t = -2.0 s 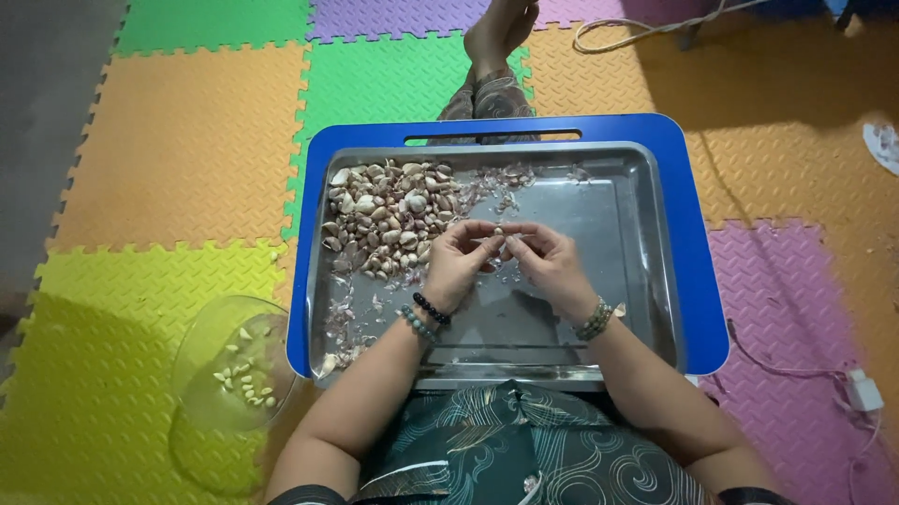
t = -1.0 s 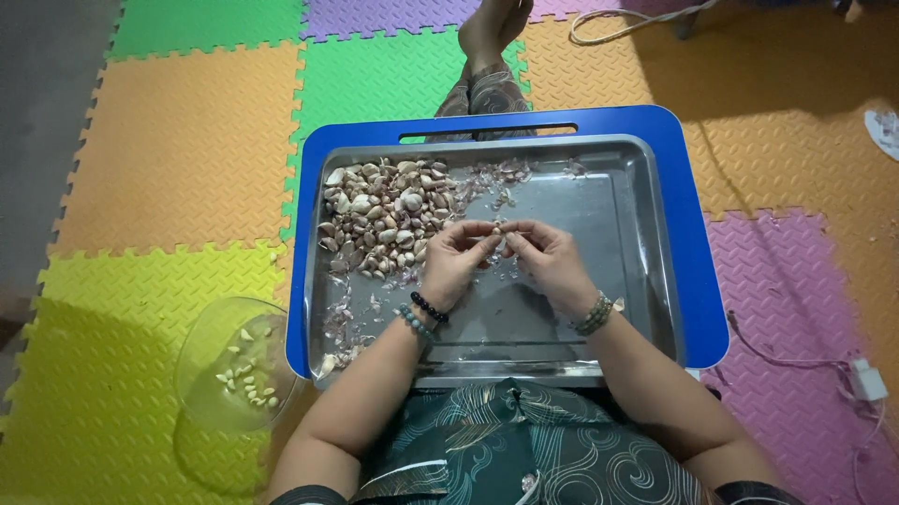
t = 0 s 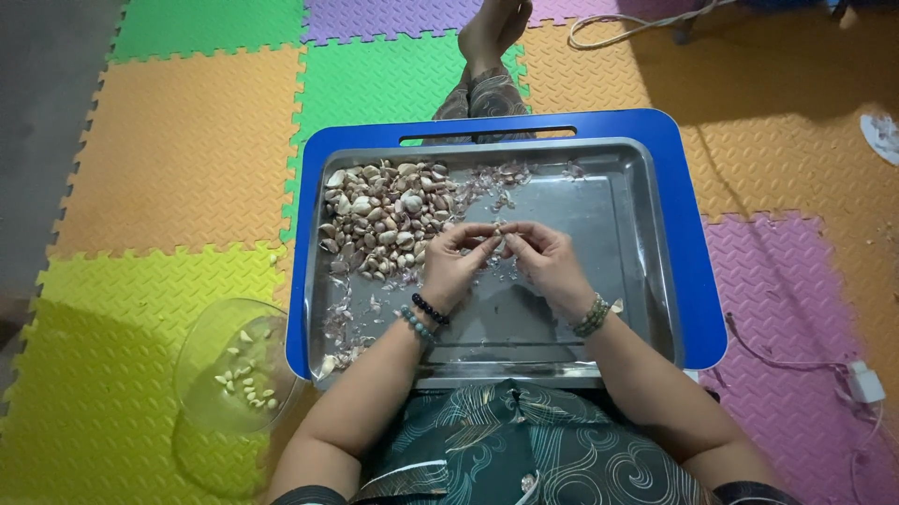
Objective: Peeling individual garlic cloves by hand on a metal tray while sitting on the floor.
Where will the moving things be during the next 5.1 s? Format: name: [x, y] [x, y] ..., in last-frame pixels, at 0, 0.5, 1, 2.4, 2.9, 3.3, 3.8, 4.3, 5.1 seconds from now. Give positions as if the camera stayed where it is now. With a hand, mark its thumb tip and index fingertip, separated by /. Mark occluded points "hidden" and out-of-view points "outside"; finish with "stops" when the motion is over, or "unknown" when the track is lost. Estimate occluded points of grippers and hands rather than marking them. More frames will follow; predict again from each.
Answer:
right hand: [511, 237]/[501, 230] [513, 231]/[504, 226] [512, 234]/[504, 229] [513, 234]/[503, 229] [524, 224]/[516, 218] [506, 242]/[501, 230] [509, 241]/[501, 232] [511, 238]/[502, 230] [519, 231]/[509, 222]

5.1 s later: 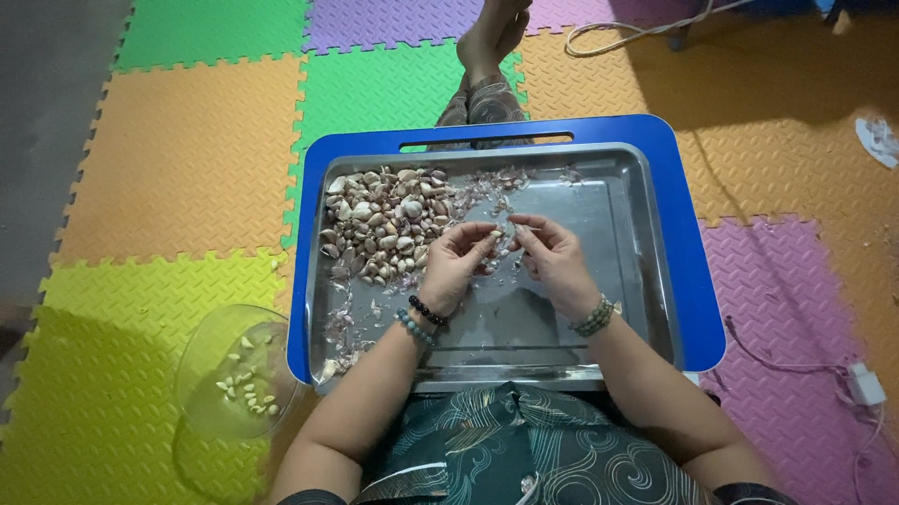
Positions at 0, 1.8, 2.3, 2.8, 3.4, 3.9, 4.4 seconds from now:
plump garlic clove: hidden hidden hidden hidden hidden [520, 237] [498, 227]
small black-handled knife: hidden [542, 289] [495, 256] [531, 265] [556, 208] [545, 232] [540, 235]
left hand: [495, 238]/[491, 229] [380, 61]/[385, 63] unknown
right hand: [520, 231]/[510, 221] [467, 306]/[461, 294] [430, 276]/[426, 275] [453, 275]/[454, 277] [532, 210]/[532, 193] [528, 221]/[521, 210] [510, 230]/[502, 217]

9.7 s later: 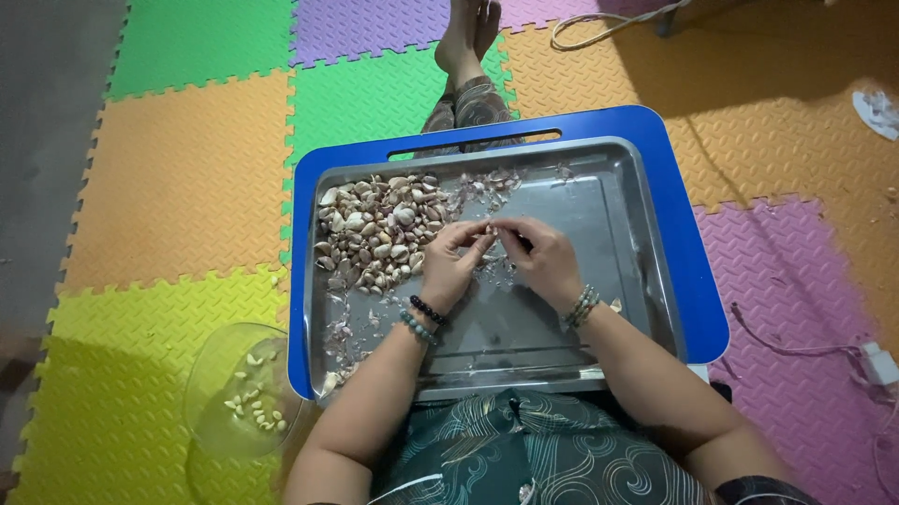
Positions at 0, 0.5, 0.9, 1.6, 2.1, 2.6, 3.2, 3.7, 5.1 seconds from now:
small black-handled knife: [523, 243] [521, 244] [526, 242] hidden hidden [526, 280] hidden hidden hidden

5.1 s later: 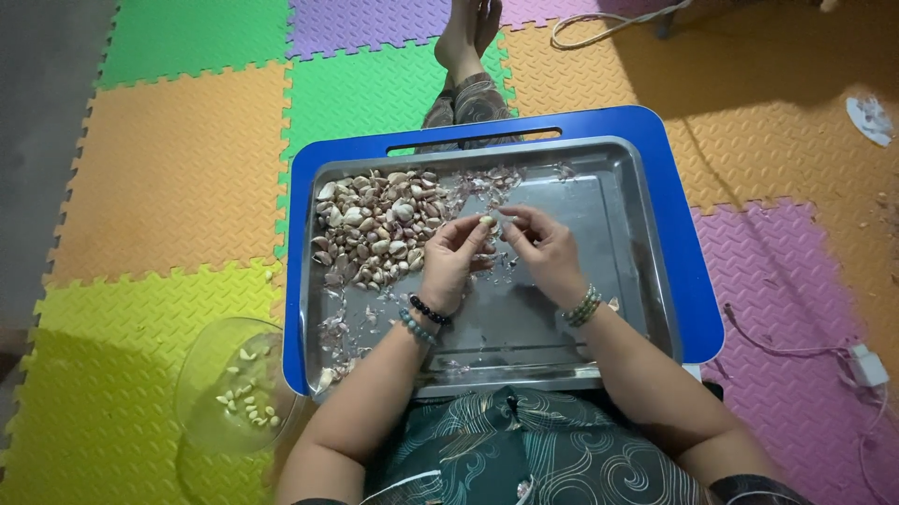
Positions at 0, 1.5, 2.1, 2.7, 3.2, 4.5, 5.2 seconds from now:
right hand: [507, 226]/[502, 213] [500, 230]/[492, 214] [502, 239]/[491, 222] [500, 233]/[491, 220] [497, 236]/[486, 224] [500, 235]/[490, 223] [507, 238]/[496, 224]

